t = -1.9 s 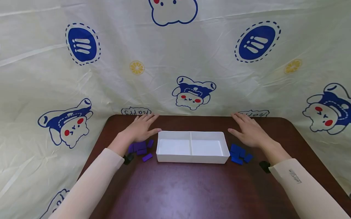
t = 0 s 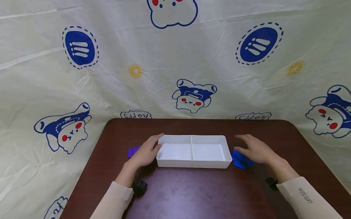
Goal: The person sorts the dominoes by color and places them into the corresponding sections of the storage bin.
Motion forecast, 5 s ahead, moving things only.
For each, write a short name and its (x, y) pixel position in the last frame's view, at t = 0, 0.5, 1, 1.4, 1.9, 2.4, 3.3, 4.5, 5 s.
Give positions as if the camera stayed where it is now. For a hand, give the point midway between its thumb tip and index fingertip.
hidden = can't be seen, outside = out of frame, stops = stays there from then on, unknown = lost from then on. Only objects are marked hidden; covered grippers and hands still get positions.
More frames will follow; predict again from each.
blue domino: (235, 152) (235, 152) (235, 152) (233, 150) (233, 147) (233, 148) (236, 145) (232, 137) (228, 137)
right hand: (239, 141) (240, 148) (238, 152) (237, 149) (236, 147) (237, 147) (240, 145) (235, 137) (232, 137)

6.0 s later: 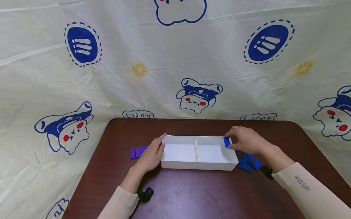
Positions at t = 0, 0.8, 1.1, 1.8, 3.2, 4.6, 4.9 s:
blue domino: (227, 142) (225, 145) (224, 146) (223, 149) stops
right hand: (230, 143) (229, 146) (229, 146) (227, 149) stops

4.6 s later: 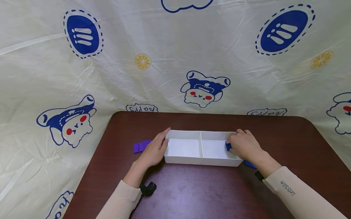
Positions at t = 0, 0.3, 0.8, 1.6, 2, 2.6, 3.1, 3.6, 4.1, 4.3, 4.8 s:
right hand: (233, 146) (233, 146) (234, 145) (238, 140) (241, 135) (250, 140) (254, 149) (255, 154) (255, 151) (255, 150) (252, 148)

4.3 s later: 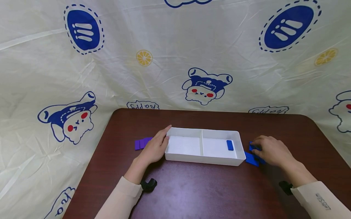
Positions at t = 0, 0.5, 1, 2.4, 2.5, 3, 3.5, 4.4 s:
blue domino: (252, 147) (252, 146) (252, 145) (249, 140) (248, 140) (246, 136) (243, 135) (234, 136)
right hand: (256, 148) (253, 146) (255, 145) (252, 140) (252, 139) (249, 136) (247, 135) (238, 137)

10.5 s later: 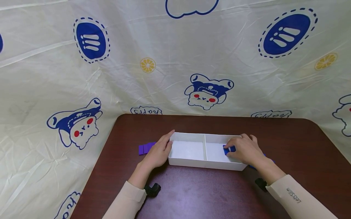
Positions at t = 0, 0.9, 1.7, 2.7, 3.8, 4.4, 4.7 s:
right hand: (231, 151) (233, 151) (235, 146) (247, 141) (257, 149) (261, 152) (263, 154)

